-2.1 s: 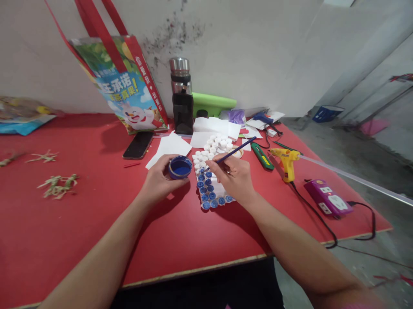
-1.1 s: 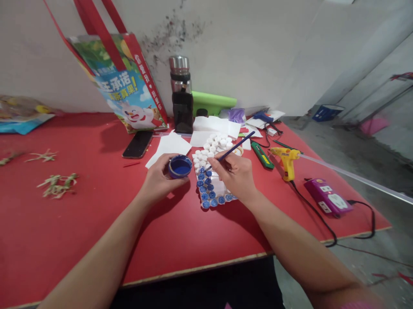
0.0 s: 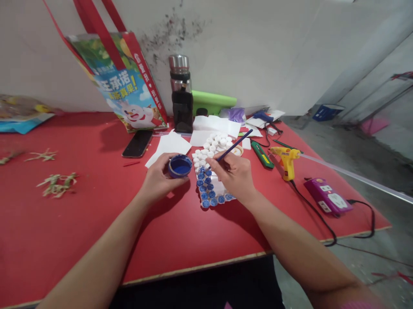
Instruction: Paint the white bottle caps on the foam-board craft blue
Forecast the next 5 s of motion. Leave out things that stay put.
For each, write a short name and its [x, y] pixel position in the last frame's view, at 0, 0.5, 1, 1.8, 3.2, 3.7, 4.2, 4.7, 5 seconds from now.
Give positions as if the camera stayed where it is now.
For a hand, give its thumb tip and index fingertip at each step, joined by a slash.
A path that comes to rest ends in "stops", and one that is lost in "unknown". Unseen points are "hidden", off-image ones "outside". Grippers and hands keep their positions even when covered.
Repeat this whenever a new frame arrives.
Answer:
right hand: [208, 159]/[213, 165] [208, 158]/[214, 165] [211, 156]/[216, 162] [208, 157]/[211, 163] [197, 162]/[203, 167] [197, 162]/[203, 169] [203, 159]/[208, 166] [211, 154]/[215, 162] [210, 157]/[212, 161]

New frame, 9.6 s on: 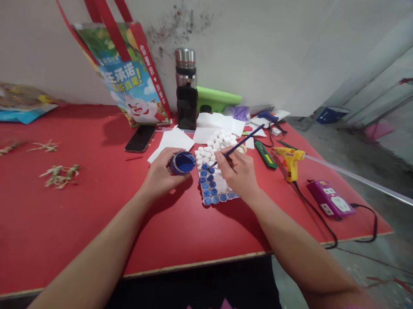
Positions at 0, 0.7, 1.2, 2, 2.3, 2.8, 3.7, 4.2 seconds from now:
thin blue paintbrush: [236, 147] [237, 147] [240, 146] [233, 152] [235, 150] [235, 150] [259, 144] [256, 139]
right hand: [216, 154]/[217, 162] [215, 153]/[218, 161] [217, 152]/[220, 160] [209, 156]/[210, 161] [211, 155]/[212, 161] [210, 156]/[212, 162] [232, 145]/[229, 152] [231, 141]/[231, 149]

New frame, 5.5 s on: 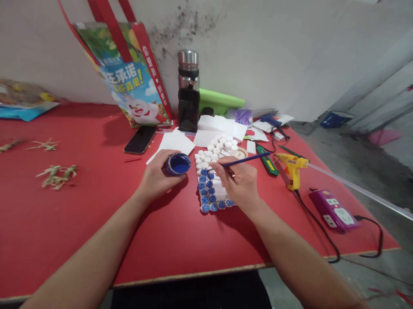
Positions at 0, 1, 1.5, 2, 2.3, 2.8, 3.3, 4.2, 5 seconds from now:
small jar of blue paint: [177, 165] [179, 167] [179, 167] [180, 167] [180, 167] [182, 169] [184, 170] [181, 168] [185, 172]
thin blue paintbrush: [240, 160] [240, 157] [238, 157] [250, 154] [250, 151] [264, 145] [257, 147] [243, 160] [233, 164]
left hand: [186, 173]/[180, 157] [187, 175]/[183, 158] [187, 175]/[183, 159] [188, 176]/[184, 160] [189, 176]/[185, 160] [191, 181]/[186, 161] [193, 183]/[188, 163] [189, 177]/[185, 157] [190, 179]/[191, 160]
right hand: [211, 165]/[214, 171] [212, 162]/[215, 168] [211, 163]/[215, 171] [219, 158]/[222, 165] [223, 151]/[226, 162] [255, 134]/[252, 147] [250, 134]/[250, 152] [217, 160]/[214, 162] [203, 170]/[203, 176]

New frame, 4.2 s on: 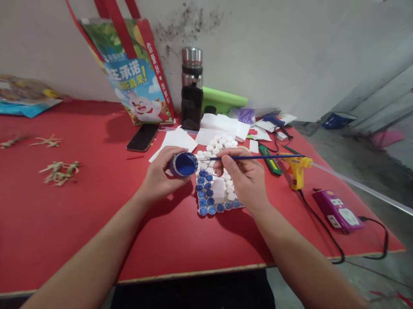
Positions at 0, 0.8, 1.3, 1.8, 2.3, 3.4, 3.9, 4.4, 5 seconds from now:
thin blue paintbrush: [248, 157] [237, 161] [237, 161] [241, 161] [243, 159] [250, 150] [248, 151] [253, 149] [251, 149]
right hand: [222, 156]/[218, 159] [207, 167]/[207, 173] [208, 167]/[207, 173] [211, 166]/[209, 170] [214, 164]/[213, 171] [226, 157]/[224, 163] [224, 156]/[223, 165] [229, 153]/[228, 160] [229, 152]/[228, 160]

